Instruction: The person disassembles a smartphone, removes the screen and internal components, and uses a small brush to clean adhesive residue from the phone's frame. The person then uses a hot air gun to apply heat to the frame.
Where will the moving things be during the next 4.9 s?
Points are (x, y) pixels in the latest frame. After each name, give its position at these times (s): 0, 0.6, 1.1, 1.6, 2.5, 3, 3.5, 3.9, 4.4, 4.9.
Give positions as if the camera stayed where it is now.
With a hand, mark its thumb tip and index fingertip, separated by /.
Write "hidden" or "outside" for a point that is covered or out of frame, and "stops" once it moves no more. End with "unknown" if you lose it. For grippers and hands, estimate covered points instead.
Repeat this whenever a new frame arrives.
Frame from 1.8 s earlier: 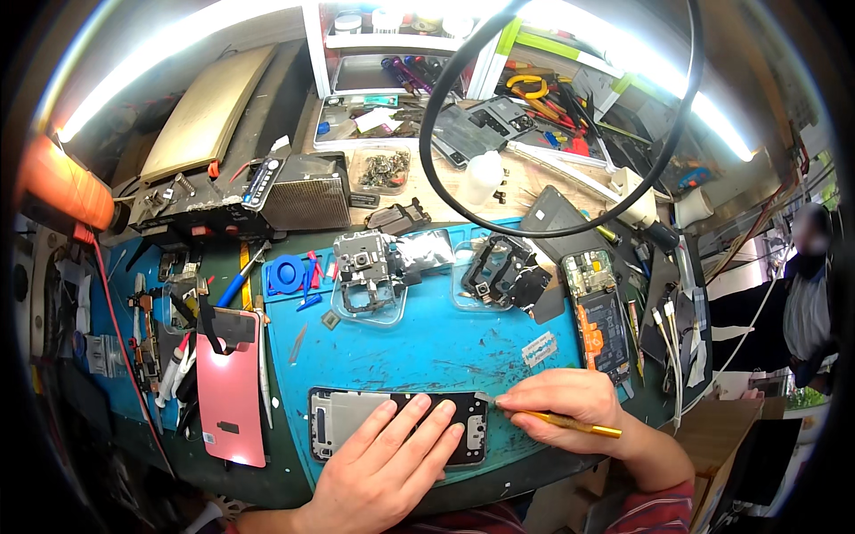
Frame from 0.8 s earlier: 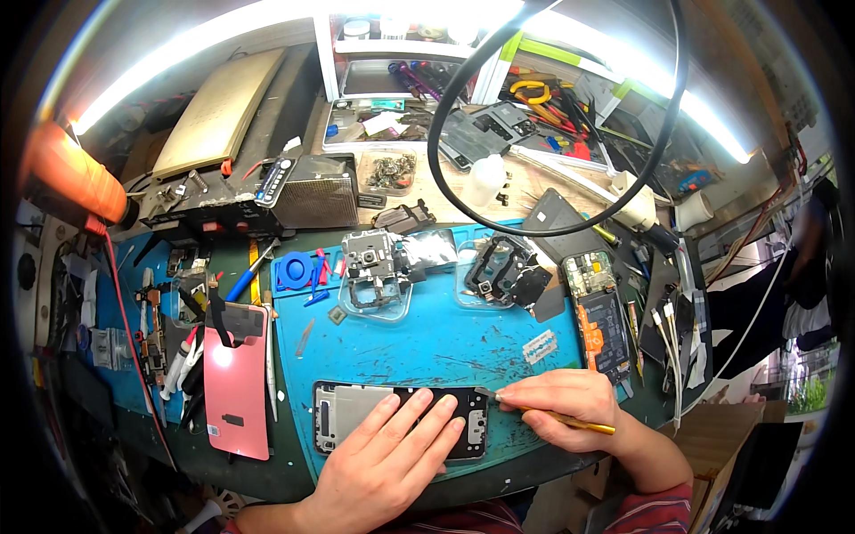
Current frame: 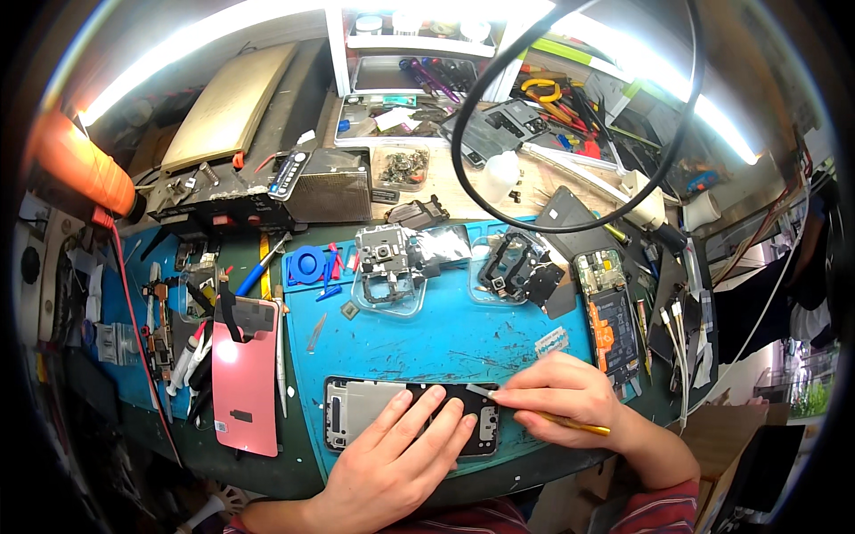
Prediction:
gold-handled craft knife: (542, 415) (556, 409) (525, 410) (507, 407) (504, 403) (545, 402) (520, 401) (523, 404) (564, 401) (543, 402)
right hand: (519, 414)/(501, 395) (524, 410)/(506, 393) (500, 412)/(478, 392) (475, 411)/(452, 390) (481, 407)/(456, 386) (510, 405)/(488, 386) (499, 407)/(477, 386) (499, 406)/(476, 387) (531, 407)/(512, 386) (515, 409)/(494, 388)

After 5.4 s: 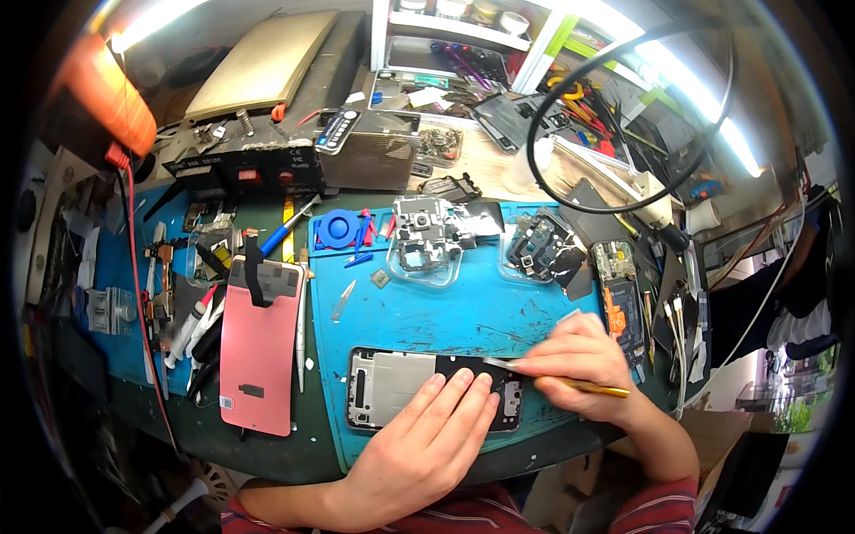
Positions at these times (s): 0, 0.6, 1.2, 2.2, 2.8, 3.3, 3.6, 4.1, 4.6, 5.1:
gold-handled craft knife: (561, 380) (486, 369) (510, 368) (524, 375) (494, 369) (497, 367) (488, 366) (499, 369) (509, 371) (528, 373)
right hand: (535, 388)/(519, 366) (455, 376)/(429, 354) (475, 375)/(452, 355) (490, 379)/(465, 357) (469, 374)/(444, 352) (460, 374)/(435, 352) (449, 372)/(426, 351) unknown

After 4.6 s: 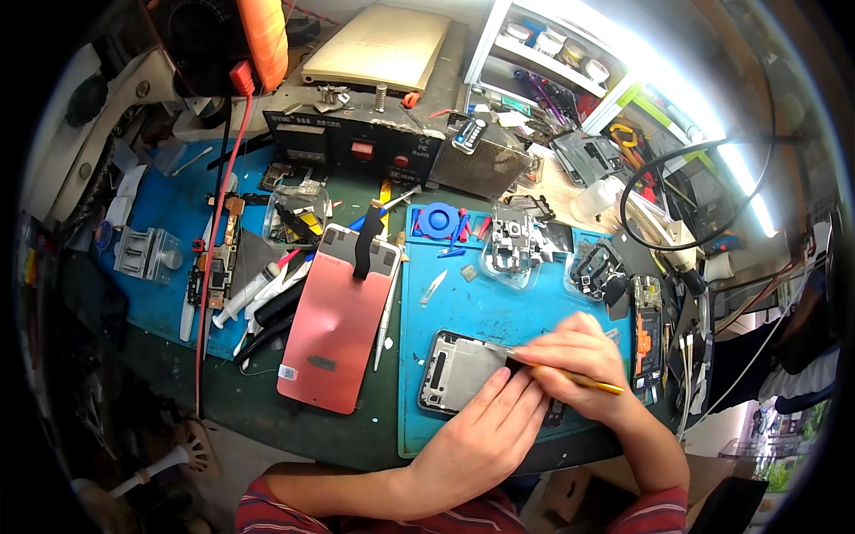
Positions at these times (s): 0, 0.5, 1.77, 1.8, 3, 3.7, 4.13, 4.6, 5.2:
gold-handled craft knife: (560, 372) (575, 375) (571, 375) (568, 373) (537, 362) (600, 375) (598, 377) (604, 383) (650, 392)
left hand: (520, 435)/(541, 393) (520, 436)/(541, 393) (522, 437)/(539, 392) (522, 437)/(539, 393) (514, 436)/(539, 394) (514, 432)/(541, 390) (513, 428)/(537, 390) (510, 429)/(537, 390) (500, 394)/(524, 344)
right hand: (538, 375)/(524, 353) (541, 379)/(528, 357) (537, 374)/(523, 354) (535, 373)/(521, 353) (509, 364)/(496, 345) (574, 379)/(564, 361) (574, 380)/(565, 361) (574, 381)/(566, 363) (633, 381)/(627, 362)

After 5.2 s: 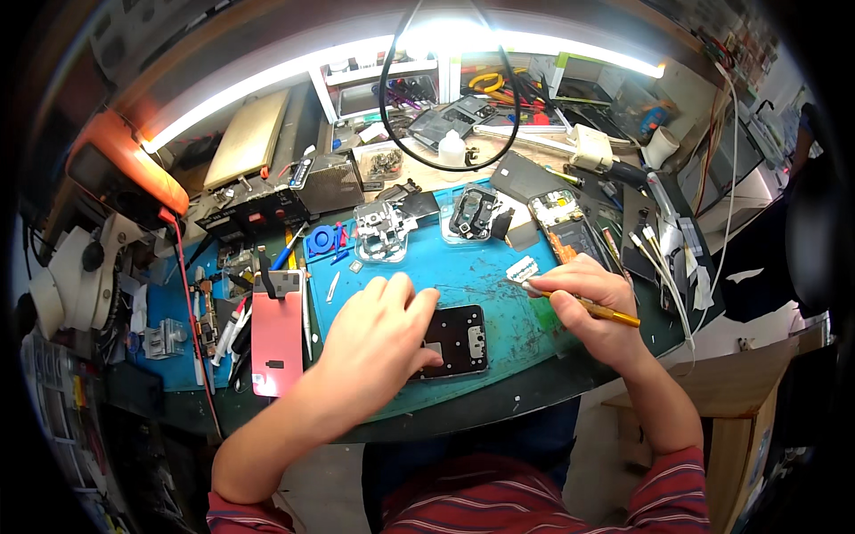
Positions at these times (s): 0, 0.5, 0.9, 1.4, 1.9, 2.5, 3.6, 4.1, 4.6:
black and silver phone frame: (417, 344) (394, 338) (410, 363) stops
gold-handled craft knife: (583, 304) (610, 314) (540, 339) (539, 341) (541, 342) (547, 332) (542, 335) (528, 337) (519, 336)
left hand: (427, 356)/(426, 305) (361, 339)/(371, 326) (389, 421)/(405, 408) (456, 406)/(455, 354) stops
right hand: (555, 300)/(535, 283) (583, 308)/(566, 290) (519, 341)/(504, 326) (517, 345)/(499, 330) (517, 346)/(500, 331) (521, 340)/(505, 327) (521, 341)/(504, 327) (512, 343)/(494, 327) (502, 341)/(482, 328)

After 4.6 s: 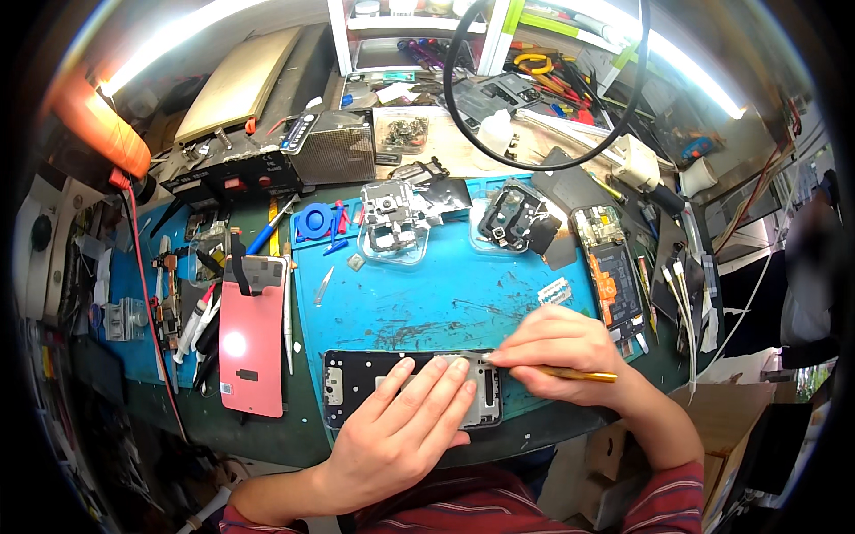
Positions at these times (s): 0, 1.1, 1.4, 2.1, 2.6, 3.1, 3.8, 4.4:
gold-handled craft knife: (542, 370) (532, 372) (534, 370) (473, 368) (478, 366) (427, 361) (442, 360) (538, 370)
right hand: (521, 371)/(502, 357) (502, 372)/(483, 357) (503, 373)/(482, 359) (453, 370)/(431, 355) (441, 368)/(416, 357) (404, 365)/(377, 354) (422, 364)/(393, 351) (504, 372)/(477, 359)

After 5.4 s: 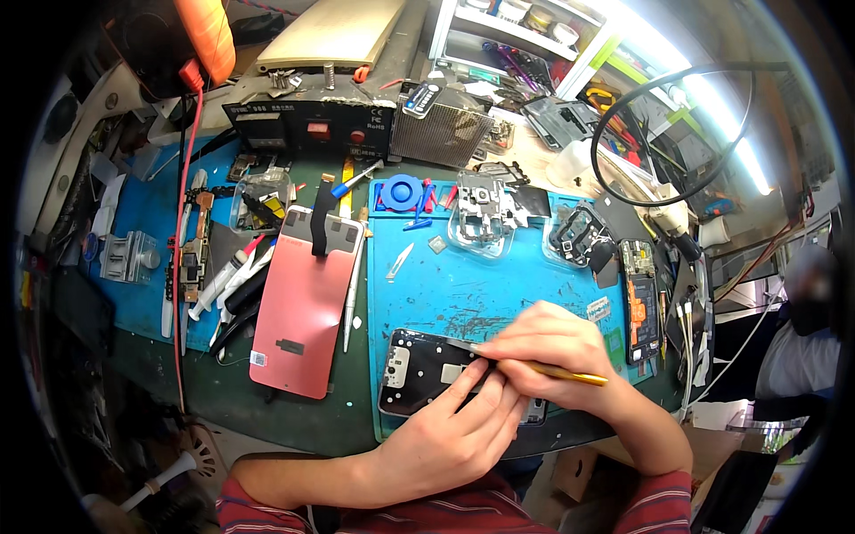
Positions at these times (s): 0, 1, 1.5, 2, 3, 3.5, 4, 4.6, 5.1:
black and silver phone frame: (465, 376) (465, 377) (464, 378) (463, 378) (450, 384) (474, 445) (442, 440) stops
gold-handled craft knife: (532, 366) (568, 374) (551, 371) (523, 366) (483, 331) (553, 382) (547, 382) stops
left hand: (505, 426)/(511, 388) (508, 426)/(516, 384) (508, 428)/(511, 387) (504, 427)/(512, 388) (476, 434)/(499, 391) (468, 448)/(496, 422) (429, 461)/(470, 438) stops
right hand: (509, 365)/(494, 349) (529, 370)/(517, 353) (519, 368)/(505, 352) (503, 365)/(488, 349) (451, 337)/(433, 325) (521, 380)/(509, 365) (521, 383)/(507, 369) stops

